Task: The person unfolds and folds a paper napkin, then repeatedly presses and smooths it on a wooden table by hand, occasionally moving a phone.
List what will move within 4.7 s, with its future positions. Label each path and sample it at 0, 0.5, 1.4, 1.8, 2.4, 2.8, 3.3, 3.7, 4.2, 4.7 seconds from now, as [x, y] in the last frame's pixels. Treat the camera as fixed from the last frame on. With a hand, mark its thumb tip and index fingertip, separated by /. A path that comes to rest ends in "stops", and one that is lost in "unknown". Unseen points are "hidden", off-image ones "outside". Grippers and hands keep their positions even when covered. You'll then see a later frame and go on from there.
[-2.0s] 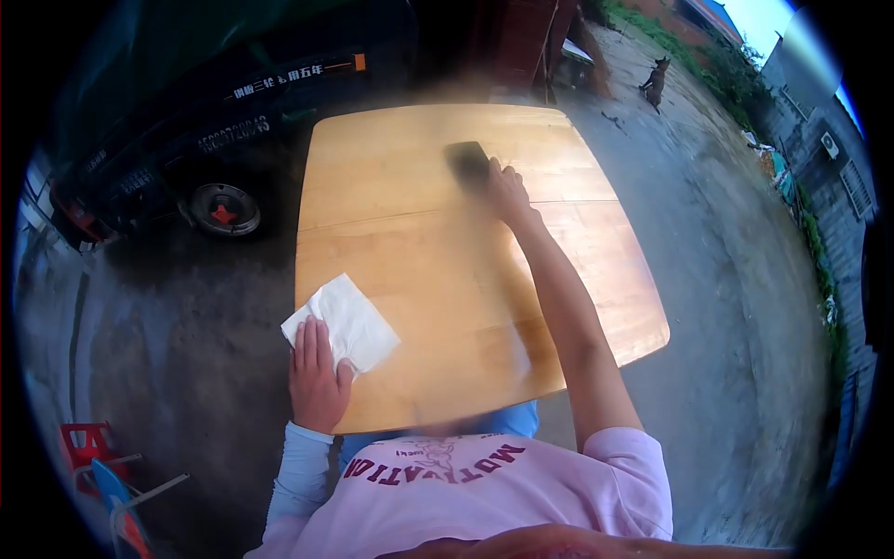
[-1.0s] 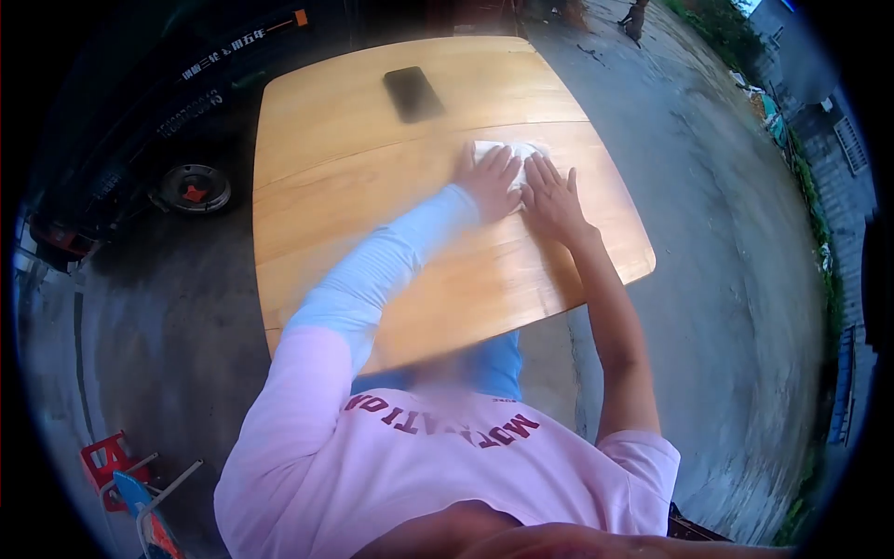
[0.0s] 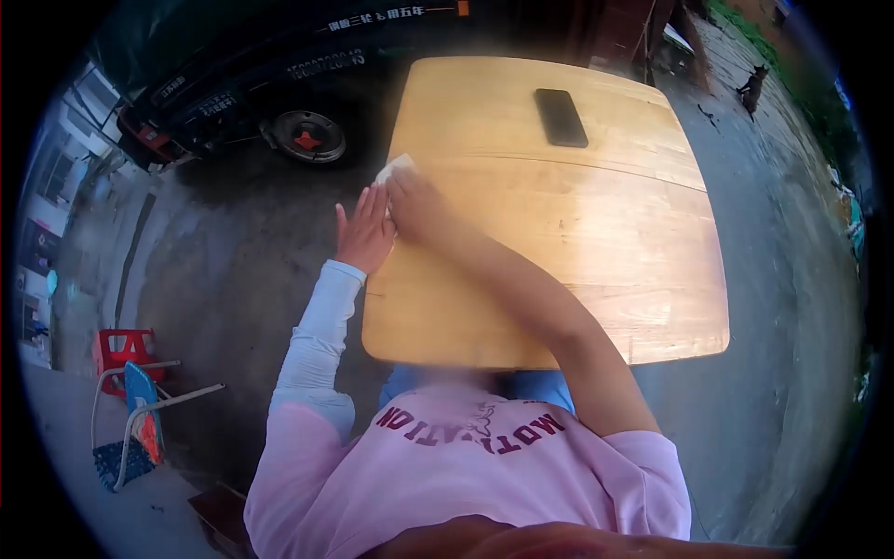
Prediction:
white paper napkin: [395, 189] [424, 222] [418, 246] [421, 210] [439, 255] [528, 199] [540, 280] [580, 192] [602, 272] [636, 231]
left hand: [386, 221]/[381, 188] [425, 248]/[420, 202] [420, 273]/[415, 229] [413, 235]/[416, 193] [439, 278]/[433, 236] [526, 220]/[531, 185] [534, 306]/[544, 255] [582, 234]/[580, 179] [591, 315]/[610, 251] [629, 269]/[639, 216]
right hand: [390, 211]/[388, 182] [436, 229]/[435, 198] [423, 270]/[418, 218] [411, 229]/[414, 190] [444, 281]/[443, 234] [529, 224]/[536, 189] [544, 311]/[557, 262] [580, 213]/[588, 184] [601, 296]/[620, 259] [632, 247]/[648, 222]

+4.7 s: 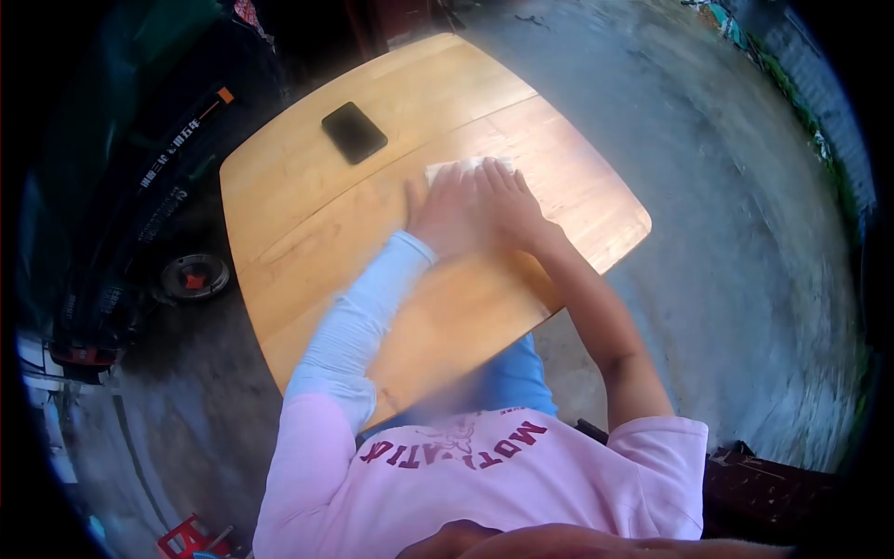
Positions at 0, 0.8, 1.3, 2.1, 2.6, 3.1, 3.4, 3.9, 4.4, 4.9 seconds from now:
white paper napkin: [472, 190] [521, 120] [599, 194] [429, 293] [556, 173] [362, 212] [262, 301] [268, 326] [281, 359] [314, 403]
left hand: [489, 230]/[469, 172] [531, 141]/[519, 112] [600, 216]/[601, 184] [428, 331]/[422, 280] [551, 193]/[552, 165] [360, 238]/[356, 204] [270, 335]/[254, 308] [277, 346]/[255, 321] [290, 386]/[266, 356] [334, 423]/[301, 396]
right hand: [473, 210]/[479, 173] [528, 127]/[529, 104] [608, 194]/[620, 174] [434, 290]/[437, 247] [565, 171]/[575, 146] [370, 206]/[372, 170] [261, 305]/[252, 271] [267, 321]/[252, 298] [282, 357]/[263, 327] [323, 404]/[293, 377]

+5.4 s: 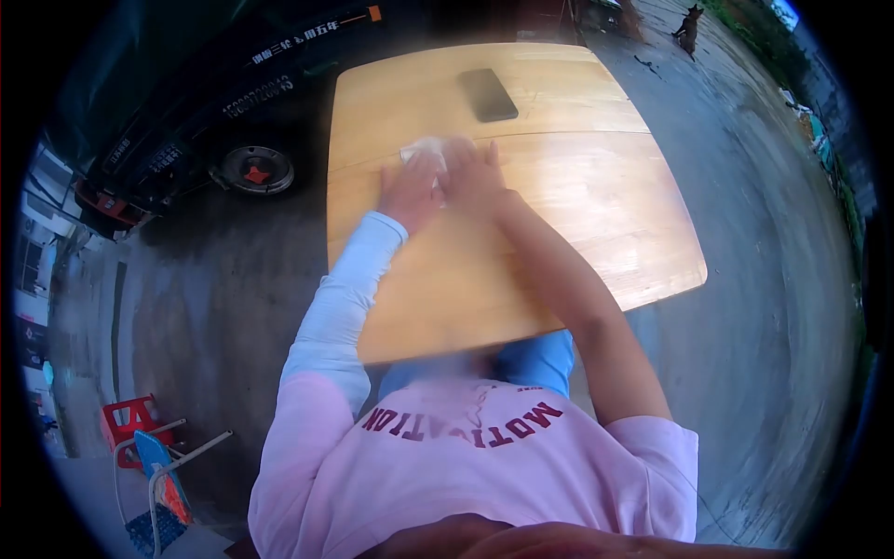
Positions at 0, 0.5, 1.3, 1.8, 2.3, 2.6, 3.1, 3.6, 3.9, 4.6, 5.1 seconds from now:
white paper napkin: [436, 170] [483, 270] [556, 164] [563, 279] [616, 154] [652, 170] [648, 271] [471, 261] [555, 243] [554, 173] [368, 213]
left hand: [436, 189]/[434, 158] [478, 301]/[481, 254] unknown
right hand: [441, 177]/[446, 150] [485, 282]/[496, 241] [559, 178]/[574, 155] [566, 280]/[592, 249] [629, 158]/[630, 143] [659, 180]/[662, 166] [655, 274]/[677, 259] [469, 264]/[480, 226] [565, 241]/[581, 209] [563, 175]/[577, 151] [371, 208]/[369, 178]

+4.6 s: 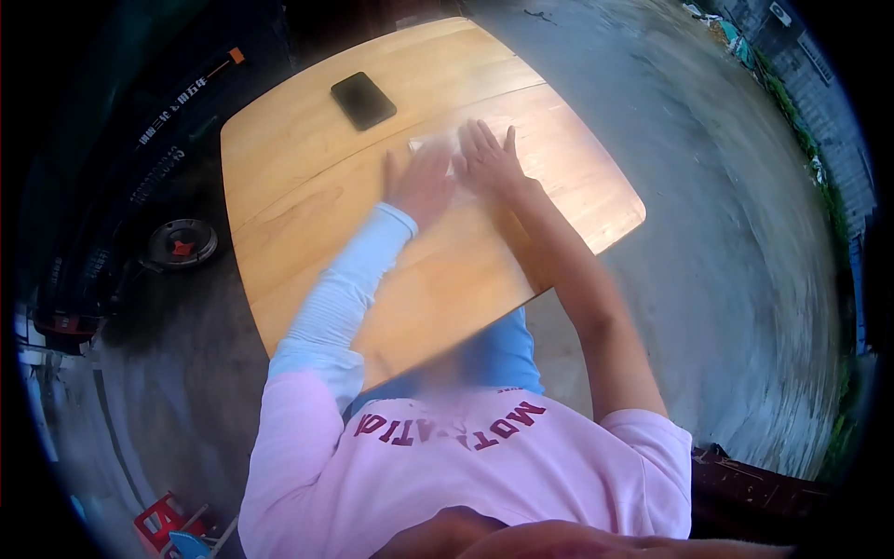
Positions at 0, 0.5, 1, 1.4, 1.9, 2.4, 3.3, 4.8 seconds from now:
white paper napkin: [447, 159] [277, 263] [446, 140] [503, 121] [307, 208] [301, 355] [527, 208] [433, 262]
left hand: [450, 178]/[445, 146] [283, 279]/[264, 252] [461, 152]/[450, 123] [506, 134]/[503, 110] [307, 227]/[299, 196] [317, 372]/[287, 341] [530, 231]/[528, 193] [423, 298]/[413, 258]
right hand: [457, 158]/[467, 128] [278, 258]/[269, 227] [460, 139]/[460, 111] [510, 116]/[517, 96] [306, 200]/[308, 171] [304, 348]/[283, 314] [538, 212]/[547, 179] [494, 247]/[499, 210]

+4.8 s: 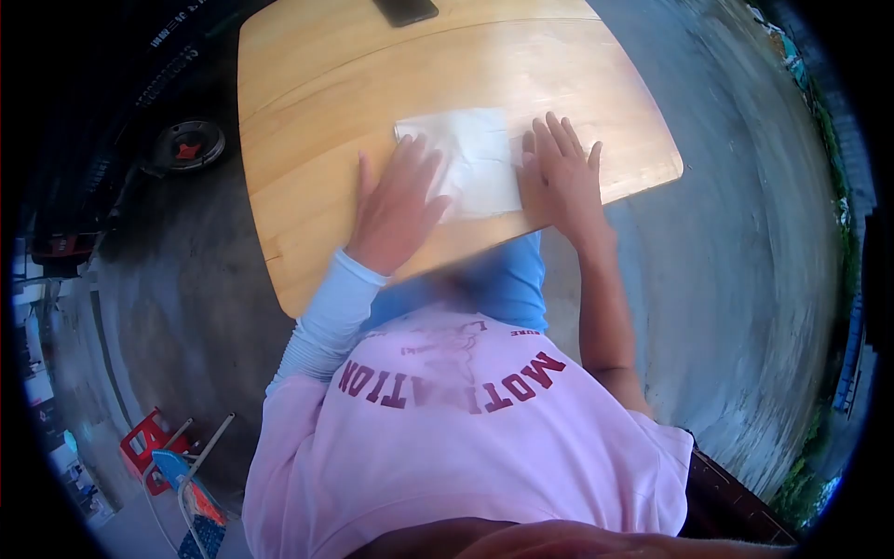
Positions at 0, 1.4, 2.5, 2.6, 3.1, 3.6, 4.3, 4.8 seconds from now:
white paper napkin: [460, 164] [405, 140] [371, 209] [351, 147] [362, 244] [279, 123] [264, 137] [297, 214]
left hand: [443, 199]/[439, 154] [353, 204]/[368, 186] [373, 230]/[356, 185] [345, 165]/[337, 125] [370, 280]/[350, 229] [280, 144]/[272, 115] [260, 153]/[251, 123] [297, 204]/[268, 179]
right hand: [527, 160]/[539, 123] [487, 178]/[472, 153] [384, 224]/[371, 174] [360, 157]/[350, 116] [377, 265]/[356, 214] [288, 136]/[279, 108] [265, 142]/[257, 115] [296, 219]/[276, 184]

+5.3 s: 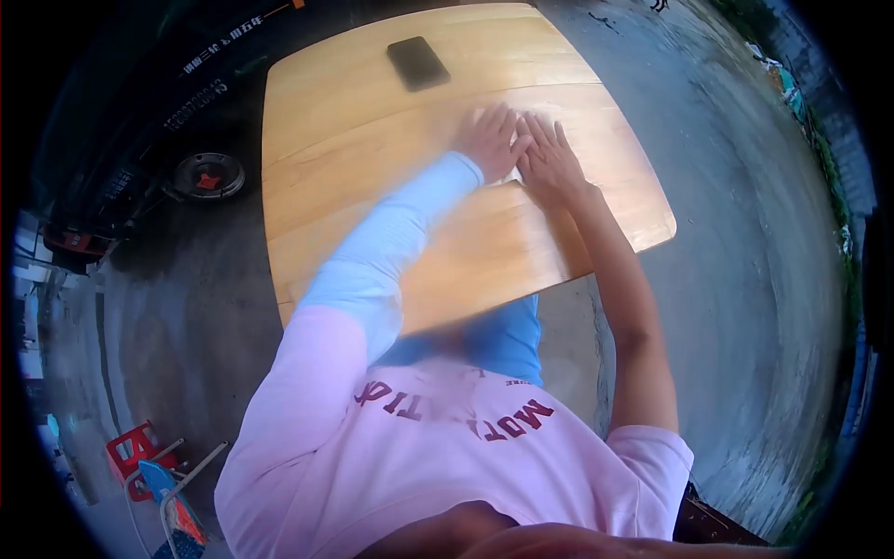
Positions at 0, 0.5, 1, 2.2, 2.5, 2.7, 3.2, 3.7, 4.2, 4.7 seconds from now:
white paper napkin: [511, 144] [556, 184] [311, 225] [623, 182] [610, 241] [623, 229] [592, 247] [325, 318] [395, 247] [636, 194]
left hand: [524, 144]/[512, 113] [566, 179]/[563, 150] [311, 219]/[293, 194] [621, 189]/[625, 161] [608, 248]/[620, 218] [619, 240]/[632, 211] [587, 255]/[599, 224] [328, 336]/[309, 297] [399, 258]/[387, 215] [632, 202]/[638, 177]
right hand: [521, 154]/[522, 123] [565, 189]/[570, 155] [310, 225]/[302, 193] [634, 189]/[641, 167] [624, 249]/[641, 224] [635, 237]/[649, 213] [601, 253]/[622, 228] [327, 321]/[315, 279] [405, 245]/[397, 202] [640, 200]/[649, 177]

